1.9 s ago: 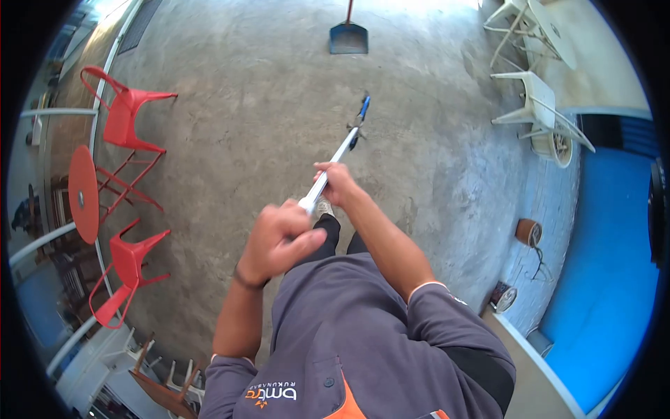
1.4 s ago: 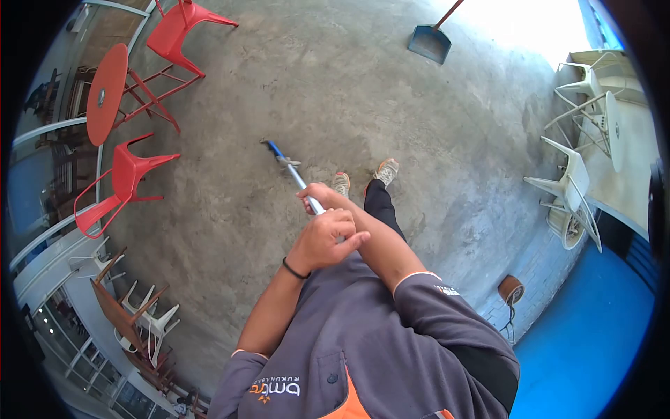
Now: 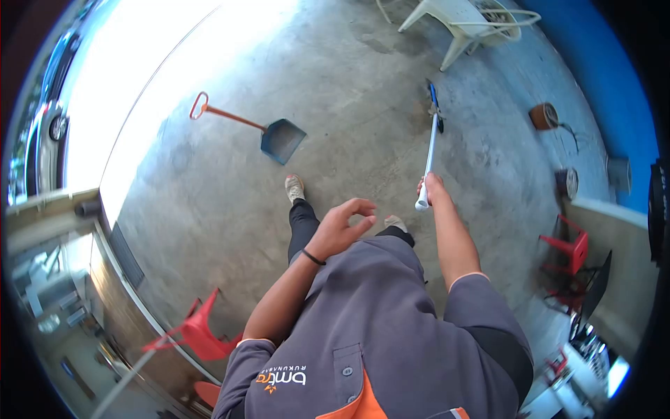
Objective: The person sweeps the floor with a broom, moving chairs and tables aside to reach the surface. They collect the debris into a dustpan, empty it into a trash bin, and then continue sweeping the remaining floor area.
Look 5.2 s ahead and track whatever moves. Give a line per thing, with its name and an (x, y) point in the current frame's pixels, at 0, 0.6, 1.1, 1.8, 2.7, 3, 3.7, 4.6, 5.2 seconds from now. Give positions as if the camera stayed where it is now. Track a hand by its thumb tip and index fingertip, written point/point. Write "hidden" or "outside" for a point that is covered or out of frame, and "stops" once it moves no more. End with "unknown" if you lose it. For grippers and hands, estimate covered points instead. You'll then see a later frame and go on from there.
blue broom with white handle: (432, 141) (327, 182) (293, 175) (263, 169) (295, 177) (241, 152) (242, 150) (230, 135) (222, 132)
blue dustpan with orange handle: (268, 132) (268, 132) (268, 132) (272, 137) (272, 136) (273, 137) (275, 129) (267, 121) (257, 115)
left hand: (371, 219)/(370, 207) (202, 202)/(203, 207) (189, 172)/(195, 177) (206, 91)/(213, 108) (212, 100)/(210, 105) (214, 96)/(212, 104) (214, 84)/(218, 95) (201, 77)/(210, 89) (182, 74)/(182, 81)
right hand: (426, 171)/(421, 178) (332, 246)/(335, 251) (281, 247)/(286, 249) (234, 231)/(242, 231) (247, 218)/(255, 219) (192, 210)/(204, 212) (206, 183)/(216, 187) (197, 168)/(204, 171) (185, 178)/(200, 176)

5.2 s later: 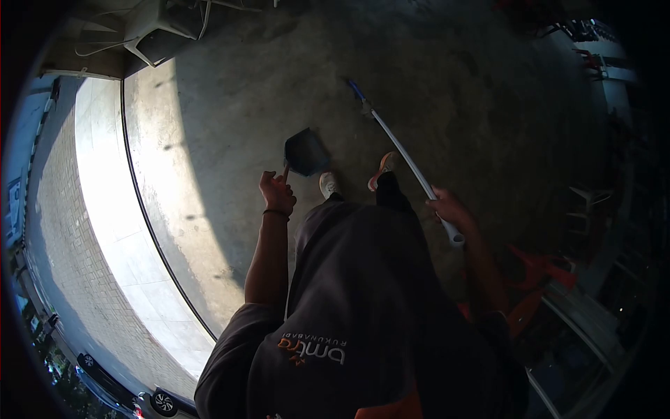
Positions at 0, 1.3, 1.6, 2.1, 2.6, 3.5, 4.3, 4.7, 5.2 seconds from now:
blue broom with white handle: (399, 147) (378, 113) (381, 87) (372, 57) (375, 16) outside hidden hidden hidden
blue dustpan with orange handle: (298, 158) (265, 170) (245, 139) (212, 85) outside outside hidden hidden hidden
left hand: (275, 171)/(281, 178) (250, 194)/(263, 182) (237, 164)/(247, 150) (201, 108)/(213, 94) (243, 7)/(244, 9) outside unknown
right hand: (429, 202)/(426, 190) (404, 156)/(410, 163) (404, 118)/(409, 123) (385, 69)/(389, 72) (393, 21)/(394, 22) outside unknown

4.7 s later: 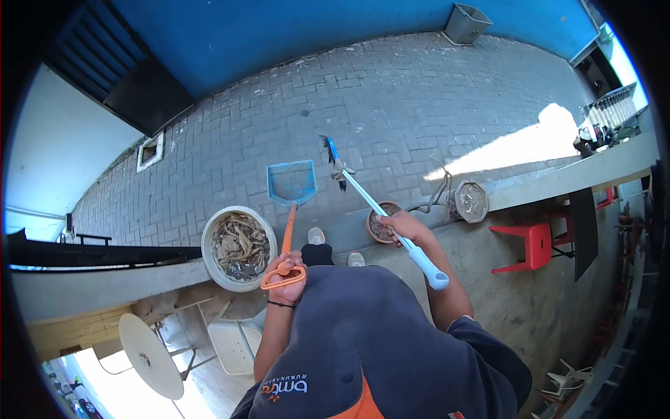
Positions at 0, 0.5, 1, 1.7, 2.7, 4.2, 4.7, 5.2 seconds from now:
blue broom with white handle: (372, 203) (375, 130) (407, 72) (446, 41) (483, 25) (503, 27) (501, 27) (492, 21)
blue dustpan with orange handle: (292, 199) (315, 80) (372, 31) outside outside outside outside outside
left hand: (283, 253)/(287, 253) (295, 104)/(294, 108) (351, 41)/(351, 44) (419, 0)/(417, 0) outside (484, 7)/(482, 6) (486, 7)/(485, 6) (478, 3)/(476, 2)
right hand: (378, 216)/(388, 228) (384, 141)/(385, 148) (404, 73)/(408, 75) (451, 45)/(446, 44) (486, 27)/(484, 27) (504, 28)/(504, 29) (502, 29)/(503, 29) (493, 20)/(494, 21)

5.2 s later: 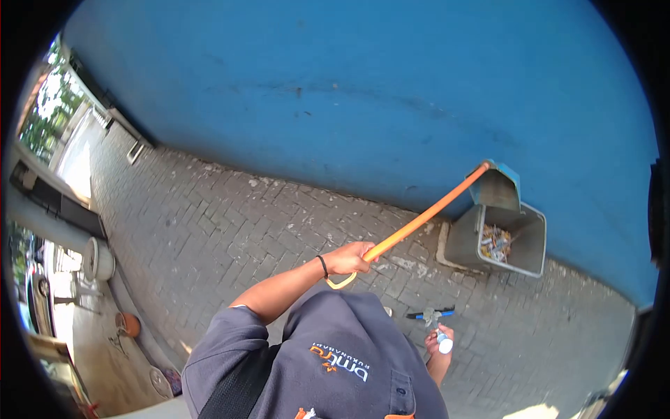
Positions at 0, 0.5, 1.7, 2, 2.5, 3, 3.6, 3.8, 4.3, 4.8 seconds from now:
blue broom with white handle: (437, 328) (322, 260) (148, 217) (119, 225) (96, 242) (68, 265) (51, 302) (52, 312) (48, 330) (58, 353)
blue dustpan with orange handle: (471, 183) (209, 180) (124, 280) (96, 270) (71, 264) (58, 284) (53, 321) (54, 331) (50, 349) hidden
left hand: (367, 271)/(374, 261) (212, 281)/(212, 273) (129, 282)/(130, 278) (102, 274)/(104, 272) (77, 271)/(77, 268) (62, 284)/(62, 283) (55, 318)/(54, 316) (55, 328)/(54, 327) (50, 347)/(50, 346) unknown
right hand: (443, 325)/(441, 330) (321, 250)/(320, 254) (148, 213)/(150, 213) (118, 219)/(120, 220) (98, 239)/(98, 238) (70, 262)/(70, 261) (50, 295)/(50, 293) (51, 306)/(51, 303) (48, 328)/(47, 325) (56, 350)/(56, 349)

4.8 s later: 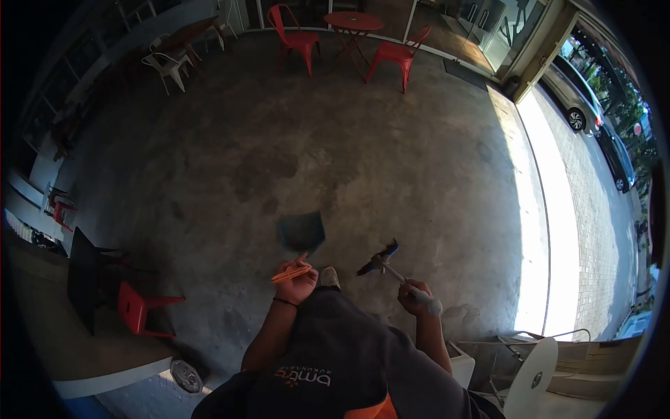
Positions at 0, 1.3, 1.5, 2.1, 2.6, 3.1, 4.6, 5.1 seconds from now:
blue broom with white handle: (396, 274) (279, 47) (265, 37) (249, 28) (240, 20) (231, 15) (216, 28) (216, 33)
blue dustpan with orange handle: (301, 243) (235, 132) (228, 118) (221, 97) stops
left hand: (291, 260)/(303, 254) (223, 71)/(223, 71) (212, 60)/(221, 67) (204, 54)/(206, 53) (203, 55)/(207, 54) (193, 54)/(201, 55) (225, 20)/(224, 23) (242, 12)/(242, 15)
right hand: (408, 278)/(408, 282) (284, 48)/(284, 49) (271, 36)/(270, 38) (251, 26)/(252, 26) (242, 19)/(241, 20) (233, 15)/(234, 14) (209, 31)/(209, 33) (222, 28)/(223, 29)

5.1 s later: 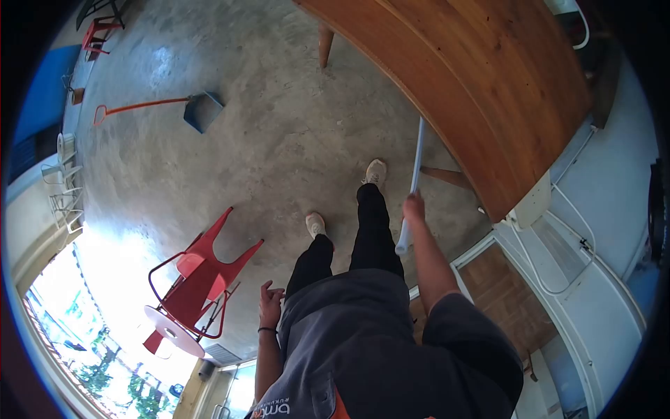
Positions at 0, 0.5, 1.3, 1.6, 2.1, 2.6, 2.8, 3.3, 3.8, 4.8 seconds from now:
blue broom with white handle: (418, 162) (370, 230) (403, 208) (329, 269) (415, 331) (453, 283) (417, 296) (344, 325) (437, 338) (322, 338)
left hand: (279, 293)/(272, 283) (252, 311)/(248, 305) (271, 322)/(266, 313) (255, 324)/(252, 315) (262, 310)/(261, 302) (297, 331)/(295, 320) (281, 332)/(279, 322) (258, 329)/(256, 320) (269, 324)/(267, 316) (285, 364)/(285, 361)
right hand: (412, 195)/(411, 193) (388, 285)/(382, 284) (389, 244)/(395, 240) (334, 301)/(338, 299) (404, 362)/(404, 359) (434, 298)/(434, 297) (391, 312)/(392, 311) (345, 340)/(344, 341) (425, 349)/(422, 350) (350, 356)/(358, 361)

